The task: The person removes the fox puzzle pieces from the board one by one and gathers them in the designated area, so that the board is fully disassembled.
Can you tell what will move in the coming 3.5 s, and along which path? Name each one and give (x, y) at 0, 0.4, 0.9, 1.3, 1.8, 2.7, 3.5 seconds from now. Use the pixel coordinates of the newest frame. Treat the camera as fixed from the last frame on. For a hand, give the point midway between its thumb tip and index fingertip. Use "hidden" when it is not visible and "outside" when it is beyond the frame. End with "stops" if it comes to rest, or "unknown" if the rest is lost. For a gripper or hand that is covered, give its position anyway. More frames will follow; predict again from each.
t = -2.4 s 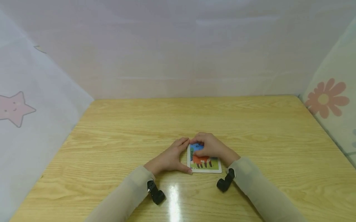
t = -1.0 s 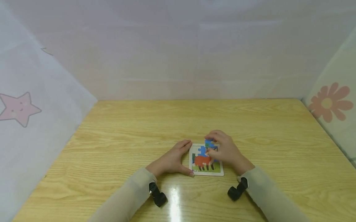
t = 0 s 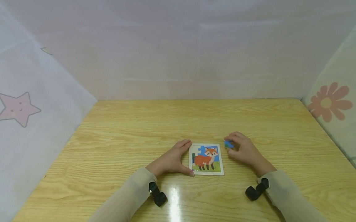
right hand: (222, 144) (223, 146) (221, 146) (221, 144) (211, 143) (197, 150) (197, 153)

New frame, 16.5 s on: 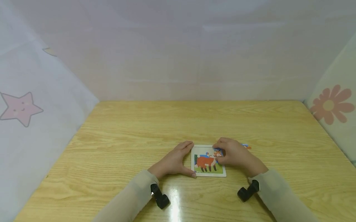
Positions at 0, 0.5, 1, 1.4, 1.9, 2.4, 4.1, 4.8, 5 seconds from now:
puzzle piece with orange fox face: (219, 152) (223, 153) (231, 152) (239, 150) (249, 150) (254, 149) stops
right hand: (210, 153) (215, 152) (223, 151) (231, 149) (241, 148) (247, 147) (249, 149) (244, 141) (234, 142)

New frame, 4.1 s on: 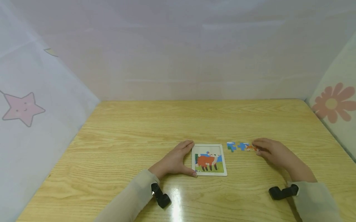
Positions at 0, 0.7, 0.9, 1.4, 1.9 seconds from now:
right hand: (250, 148) (245, 140) (235, 141) (216, 148) (202, 153)

